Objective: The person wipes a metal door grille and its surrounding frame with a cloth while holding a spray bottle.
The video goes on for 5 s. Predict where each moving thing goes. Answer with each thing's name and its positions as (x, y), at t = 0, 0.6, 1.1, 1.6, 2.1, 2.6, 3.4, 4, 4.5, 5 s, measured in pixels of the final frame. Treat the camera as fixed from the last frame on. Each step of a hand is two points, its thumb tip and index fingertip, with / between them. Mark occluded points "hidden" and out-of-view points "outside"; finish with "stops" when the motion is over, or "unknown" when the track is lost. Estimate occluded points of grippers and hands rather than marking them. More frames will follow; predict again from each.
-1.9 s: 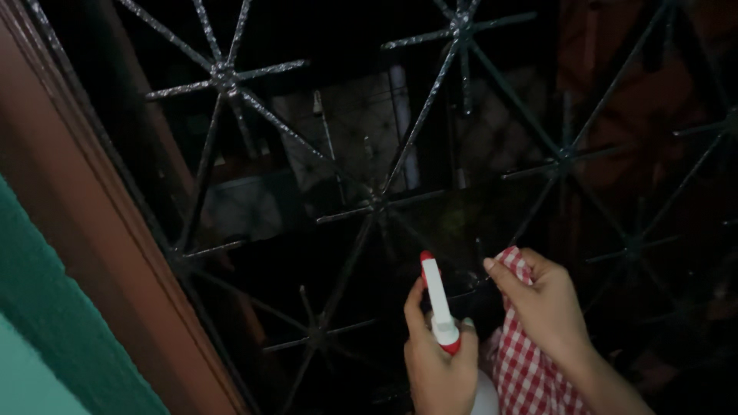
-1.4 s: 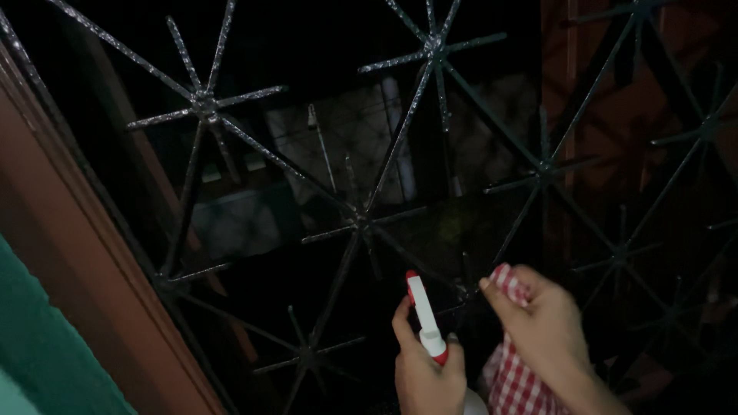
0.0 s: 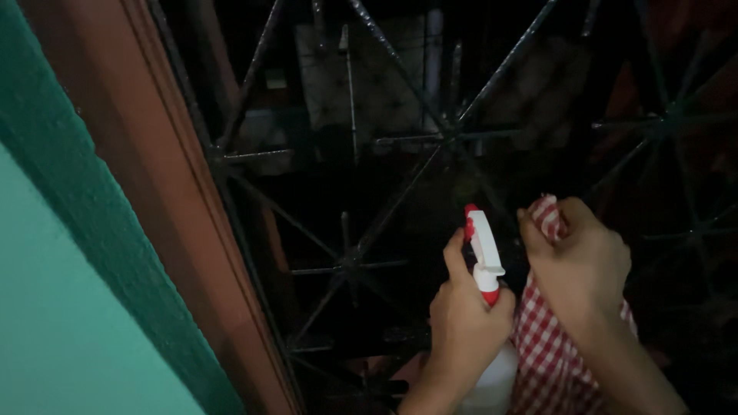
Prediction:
white spray bottle with red nozzle: (489, 302) (484, 303) (487, 300) (485, 303) (478, 307) stops
red and white checkered cloth: (547, 329) (541, 331) (543, 329) (539, 331) (531, 337) (531, 346) (544, 352) stops
left hand: (503, 291)/(456, 231) (497, 290)/(453, 230) (500, 286)/(453, 229) (499, 285)/(452, 227) (492, 290)/(446, 231) (491, 287)/(445, 227) (493, 292)/(446, 234) (487, 291)/(441, 232) (493, 291)/(449, 234) (494, 289)/(448, 231)
right hand: (523, 213)/(546, 229) (517, 206)/(546, 218) (518, 201)/(544, 212) (516, 203)/(543, 212) (464, 207)/(484, 188) (485, 218)/(502, 220) (491, 230)/(511, 214) (485, 224)/(507, 220) (476, 210)/(497, 203) (486, 228)/(500, 210)

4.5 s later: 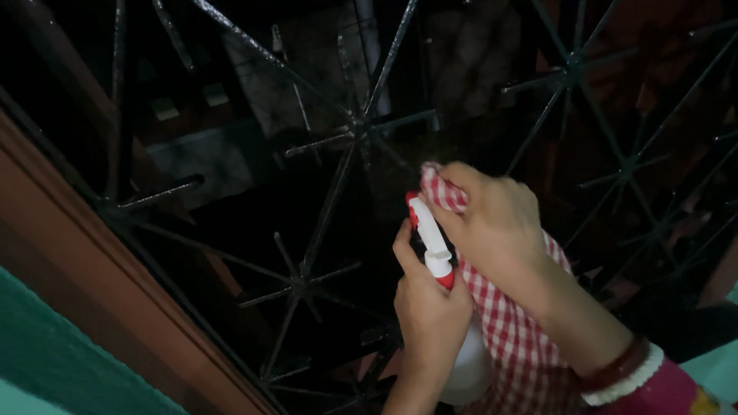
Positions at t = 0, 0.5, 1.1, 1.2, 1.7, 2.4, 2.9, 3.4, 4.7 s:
red and white checkered cloth: (507, 317) (509, 321) (508, 321) (511, 321) (505, 319) (518, 300) (510, 314) (519, 316) (528, 278)
right hand: (421, 193)/(441, 181) (436, 208)/(446, 188) (437, 205)/(448, 190) (448, 211)/(459, 196) (428, 200)/(446, 189) (459, 167)/(473, 159) (460, 188)/(482, 175) (466, 185)/(483, 183) (507, 132)/(511, 152)

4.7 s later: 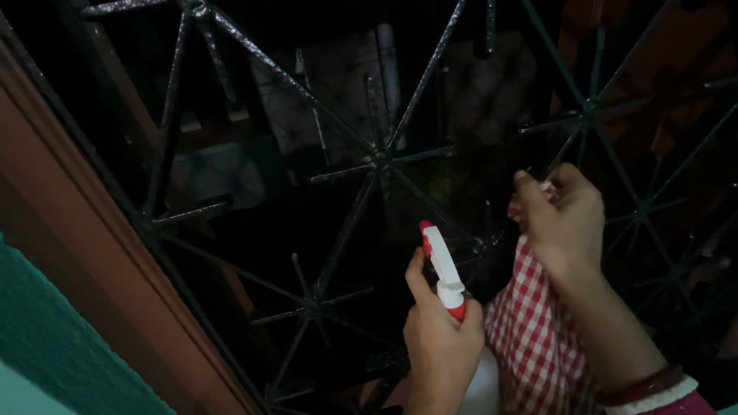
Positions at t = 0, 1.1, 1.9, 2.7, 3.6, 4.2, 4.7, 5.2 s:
white spray bottle with red nozzle: (458, 315) (439, 317) (451, 317) (438, 321) (464, 319) (455, 317) (418, 325) (416, 320)
red and white checkered cloth: (535, 317) (533, 322) (527, 301) (498, 299) (521, 330) (518, 321) (495, 321) (507, 310)
left hand: (469, 300)/(413, 252) (453, 302)/(398, 249) (466, 301)/(407, 248) (449, 308)/(392, 251) (473, 309)/(413, 260) (463, 310)/(403, 260) (428, 311)/(372, 257) (428, 308)/(375, 254)
right hand: (521, 173)/(525, 192) (518, 204)/(509, 225) (509, 273)/(513, 252) (483, 290)/(491, 243) (502, 281)/(510, 245) (494, 281)/(506, 243) (477, 283)/(486, 254) (494, 275)/(496, 253)

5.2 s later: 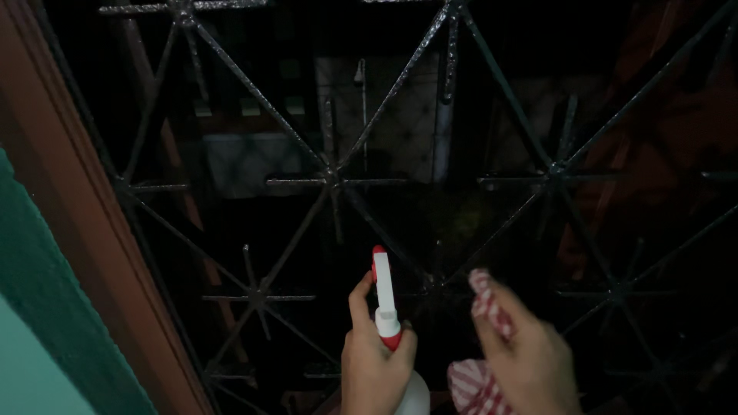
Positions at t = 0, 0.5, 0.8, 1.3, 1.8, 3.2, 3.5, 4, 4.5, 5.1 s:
white spray bottle with red nozzle: (391, 341) (399, 343) (397, 341) (397, 342) (393, 349) (396, 352) stops
red and white checkered cloth: (484, 352) (469, 341) (452, 338) (436, 314) (460, 324) (509, 362) (472, 347) (431, 330) (505, 351) (475, 373)
left hand: (405, 332)/(366, 268) (412, 334)/(371, 267) (411, 331)/(370, 266) (415, 329)/(370, 267) (406, 338)/(365, 271) (408, 344)/(367, 273) (407, 341)/(367, 274) (420, 336)/(369, 275) (414, 347)/(373, 275) (415, 336)/(374, 270)
right hand: (477, 314)/(486, 292) (462, 304)/(467, 260) (436, 302)/(450, 263) (428, 304)/(438, 257) (452, 321)/(460, 277) (470, 290)/(472, 294) (466, 311)/(460, 263) (429, 324)/(442, 268) (511, 304)/(505, 247) (469, 328)/(468, 255)

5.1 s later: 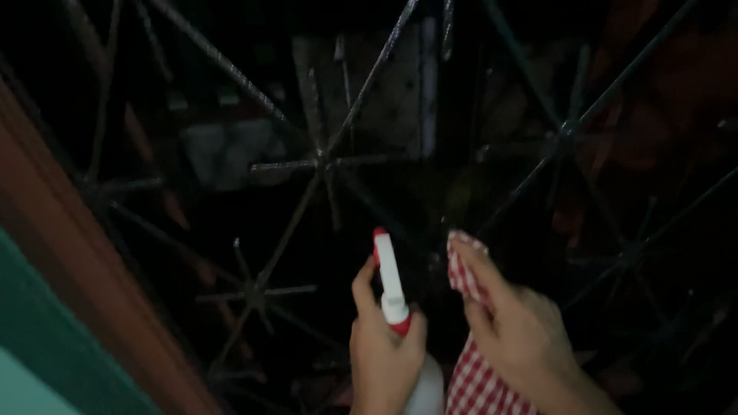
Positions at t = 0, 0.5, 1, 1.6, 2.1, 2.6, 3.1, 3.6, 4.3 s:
white spray bottle with red nozzle: (400, 329) (388, 327) (385, 352) (464, 348) (482, 340) (456, 341) (443, 325) (447, 327) (441, 326)
red and white checkered cloth: (476, 346) (485, 363) (477, 327) (519, 309) (527, 317) (524, 320) (549, 309) (547, 303) (532, 300)
left hand: (414, 314)/(368, 251) (402, 307)/(357, 249) (402, 329)/(345, 266) (465, 335)/(439, 294) (486, 326)/(456, 285) (461, 333)/(427, 262) (455, 327)/(417, 251) (457, 331)/(417, 254) (451, 331)/(411, 258)
right hand: (467, 301)/(462, 228) (481, 305)/(482, 246) (470, 305)/(470, 249) (514, 307)/(504, 261) (525, 325)/(513, 277) (516, 323)/(505, 277) (540, 311)/(536, 263) (549, 309)/(545, 250) (534, 309)/(526, 241)

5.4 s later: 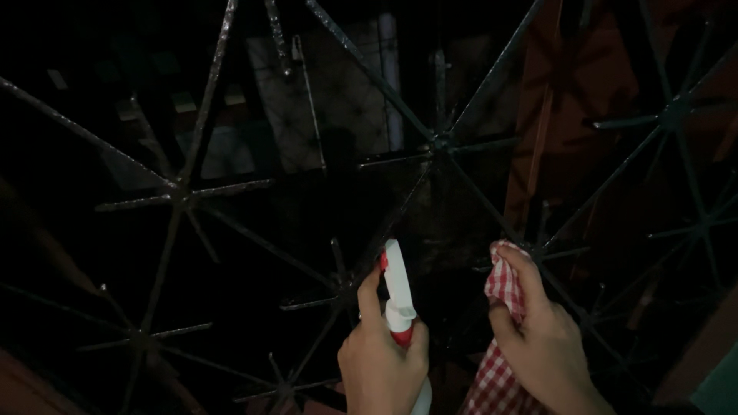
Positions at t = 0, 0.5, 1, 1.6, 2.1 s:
white spray bottle with red nozzle: (401, 334) (379, 342) (351, 345) (341, 349) (375, 337)
red and white checkered cloth: (500, 340) (481, 346) (459, 344) (447, 356) (471, 357)
left hand: (416, 329)/(371, 260) (393, 334)/(348, 267) (365, 334)/(320, 269) (352, 338)/(311, 277) (388, 327)/(345, 269)
right hand: (496, 306)/(505, 244) (477, 309)/(484, 250) (458, 315)/(466, 252) (444, 318)/(449, 257) (471, 307)/(483, 251)

